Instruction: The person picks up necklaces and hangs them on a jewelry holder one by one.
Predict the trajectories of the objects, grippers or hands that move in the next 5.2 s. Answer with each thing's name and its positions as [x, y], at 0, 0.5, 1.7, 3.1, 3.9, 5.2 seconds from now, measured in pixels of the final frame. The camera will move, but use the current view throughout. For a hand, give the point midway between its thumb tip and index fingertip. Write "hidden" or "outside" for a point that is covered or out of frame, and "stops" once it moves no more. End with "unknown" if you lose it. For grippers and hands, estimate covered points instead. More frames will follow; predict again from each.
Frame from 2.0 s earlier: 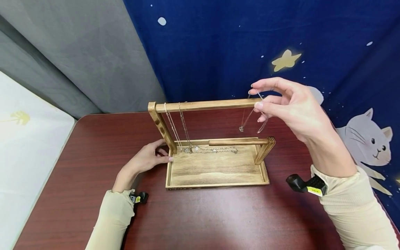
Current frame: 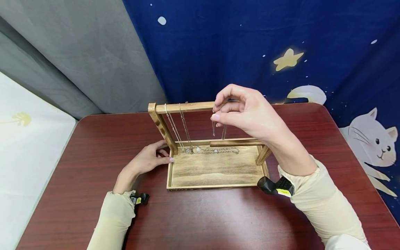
thin chain necklace with small pendant: [214, 125] [209, 126] [191, 127] [197, 127] stops
right hand: [210, 112] [201, 112] [196, 120] [212, 127] [224, 132] [229, 153]

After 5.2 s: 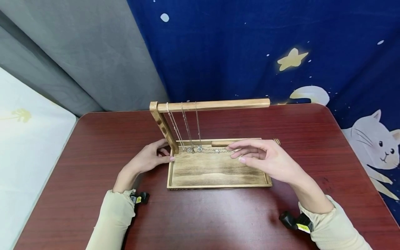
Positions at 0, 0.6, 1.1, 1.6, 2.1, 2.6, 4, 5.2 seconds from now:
right hand: [231, 154] [228, 162] [226, 164] [225, 163] [224, 163] [222, 157] [225, 155] unknown

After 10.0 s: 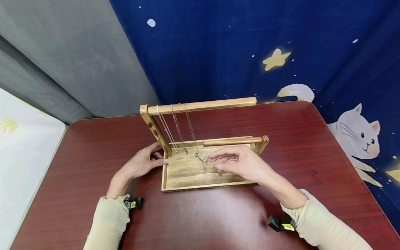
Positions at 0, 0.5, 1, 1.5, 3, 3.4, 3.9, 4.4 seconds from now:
chunky silver link necklace with charms: [210, 161] [212, 158] [220, 160] [229, 160] [264, 141] [272, 136] [278, 132] [281, 124]
right hand: [209, 162] [213, 157] [220, 151] [228, 145] [274, 133] [286, 124] [296, 117] [301, 104]

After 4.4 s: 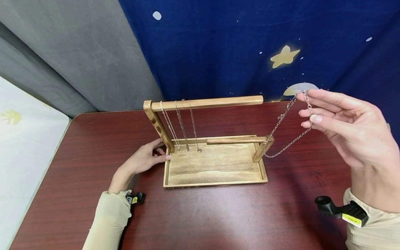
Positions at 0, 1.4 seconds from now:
chunky silver link necklace with charms: [288, 124] [284, 98]
right hand: [311, 105] [303, 73]

